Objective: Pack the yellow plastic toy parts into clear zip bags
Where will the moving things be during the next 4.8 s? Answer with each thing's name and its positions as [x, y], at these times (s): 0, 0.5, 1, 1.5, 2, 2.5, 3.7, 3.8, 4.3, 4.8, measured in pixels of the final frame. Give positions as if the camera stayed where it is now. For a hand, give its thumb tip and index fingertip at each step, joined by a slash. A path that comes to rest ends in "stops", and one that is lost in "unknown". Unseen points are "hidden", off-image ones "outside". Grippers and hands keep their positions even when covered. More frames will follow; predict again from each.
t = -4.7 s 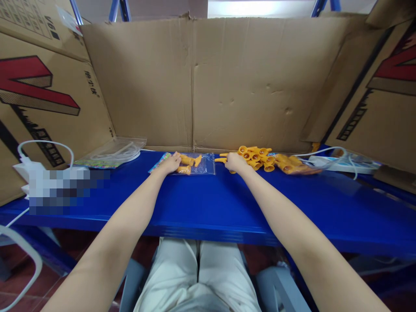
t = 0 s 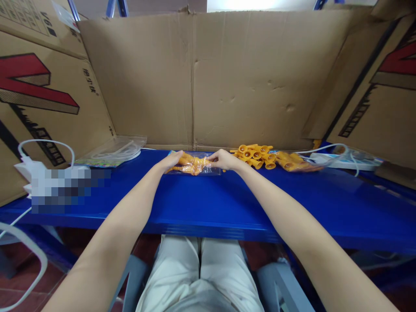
clear zip bag with colorful header: [192, 164] [192, 164] [192, 164] [192, 165] [191, 164] [187, 163] [200, 177] stops
yellow plastic toy part: [208, 162] [205, 163] [201, 168] hidden hidden hidden hidden hidden hidden hidden
left hand: [186, 150]/[191, 156] [187, 150]/[192, 156] [186, 153]/[188, 152] [188, 152]/[189, 155] [183, 155]/[186, 152] [178, 157]/[181, 154] [190, 158]/[187, 161] [191, 158]/[188, 160] [189, 159]/[187, 157] [185, 161]/[187, 156]
right hand: [209, 166]/[205, 164] [205, 165]/[202, 161] [203, 165]/[195, 159] [205, 165]/[205, 163] [206, 162]/[206, 161] [205, 162]/[204, 164] [214, 160]/[214, 160] [214, 160]/[213, 160] [216, 161]/[216, 158] [217, 162]/[214, 157]

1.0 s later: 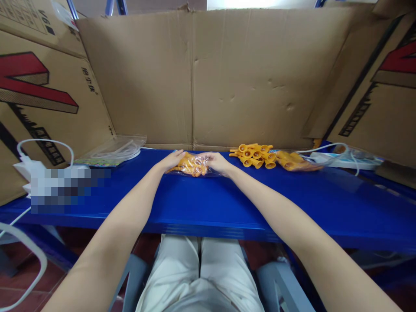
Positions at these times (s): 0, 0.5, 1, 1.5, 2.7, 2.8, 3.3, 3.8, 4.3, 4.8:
clear zip bag with colorful header: [192, 164] [193, 164] [191, 163] [187, 162] [201, 177] stops
left hand: [186, 152]/[188, 151] [188, 151]/[189, 154] [183, 154]/[186, 151] [178, 157]/[181, 154] [190, 157]/[188, 161] [191, 157]/[188, 159] [189, 158]/[188, 156] [185, 161]/[187, 156] [180, 163]/[184, 162] [185, 163]/[186, 162]
right hand: [203, 164]/[195, 159] [205, 165]/[205, 162] [206, 161]/[206, 160] [205, 162]/[204, 164] [214, 159]/[215, 159] [214, 160]/[213, 159] [217, 160]/[216, 157] [218, 161]/[214, 156] [221, 163]/[218, 162] [209, 163]/[216, 163]

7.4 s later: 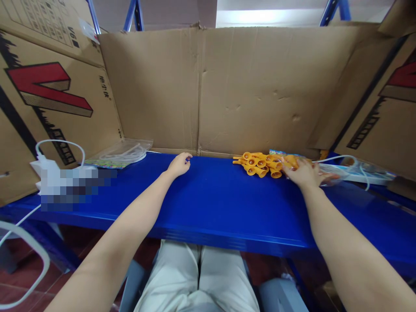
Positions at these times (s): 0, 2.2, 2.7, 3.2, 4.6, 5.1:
clear zip bag with colorful header: [120, 154] [120, 154] [122, 152] [125, 152] [184, 162] [184, 163]
left hand: [187, 163]/[192, 158] [108, 177]/[104, 170] [139, 158]/[136, 151] [137, 158]/[134, 159] [166, 171]/[179, 170] [188, 163]/[178, 161]
right hand: [285, 164]/[294, 160] [279, 150]/[279, 142] [258, 156]/[254, 153] [246, 167]/[243, 163] [240, 160]/[244, 158] [244, 160]/[244, 156]

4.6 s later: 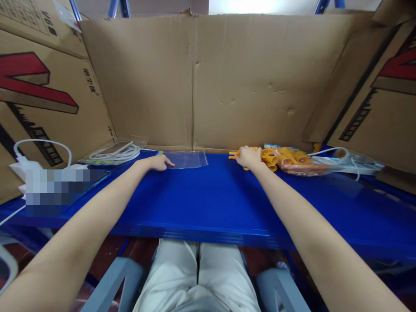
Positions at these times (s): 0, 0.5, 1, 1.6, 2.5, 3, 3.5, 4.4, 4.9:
clear zip bag with colorful header: [179, 159] [179, 160] [176, 160] [177, 160] [193, 162] [207, 165] [210, 168] [192, 158] [192, 159]
yellow plastic toy part: [239, 153] [239, 152] [223, 144] [206, 165] [201, 165] [198, 165] [194, 166] [181, 164] [181, 165]
left hand: [161, 168]/[175, 167] [184, 160]/[173, 159] [179, 161]/[178, 159] [189, 165]/[188, 167] [176, 156]/[175, 152] [178, 155]/[179, 156] [178, 155]/[183, 154] [175, 159]/[174, 161] unknown
right hand: [235, 155]/[240, 153] [240, 155]/[240, 151] [230, 148]/[228, 144] [213, 167]/[215, 163] [210, 170]/[208, 166] [206, 170]/[205, 167] [204, 173]/[200, 165] [244, 152]/[244, 151] [243, 157]/[246, 157]

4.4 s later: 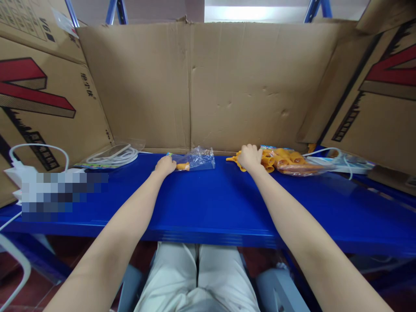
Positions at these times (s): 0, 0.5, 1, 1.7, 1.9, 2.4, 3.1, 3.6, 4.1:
clear zip bag with colorful header: [190, 160] [190, 162] [189, 163] [187, 162] [187, 163] [187, 165] [195, 168] [196, 168] [199, 170]
yellow plastic toy part: [179, 166] [179, 167] [179, 168] [177, 169] [178, 169] [179, 169] [190, 173] stops
yellow plastic toy part: hidden hidden [244, 154] [232, 147] [219, 155] [209, 164] [201, 165] stops
right hand: [241, 154]/[241, 152] [240, 159]/[243, 159] [244, 163]/[245, 159] [237, 150]/[237, 149] [228, 158]/[226, 153] [219, 166]/[215, 161] [204, 170]/[205, 163] [202, 171]/[201, 165] [205, 168]/[205, 162]

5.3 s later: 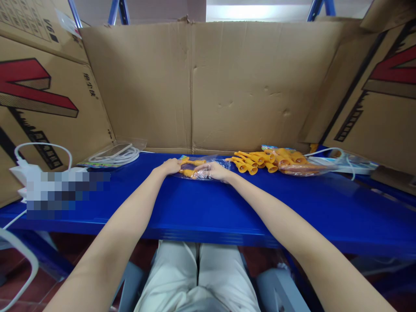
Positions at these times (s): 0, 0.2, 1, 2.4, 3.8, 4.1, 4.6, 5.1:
clear zip bag with colorful header: [200, 168] [200, 168] [191, 166] stops
yellow plastic toy part: [187, 172] [186, 173] [179, 171] stops
yellow plastic toy part: hidden hidden [232, 160] [223, 164] [221, 162] [220, 160] [215, 163] [213, 165]
right hand: [200, 174]/[193, 171] [198, 175]/[190, 171] [231, 159]/[228, 156] [230, 164]/[221, 159] [227, 163]/[218, 159] [227, 161]/[220, 159] [222, 166]/[216, 162] [220, 163]/[217, 161]

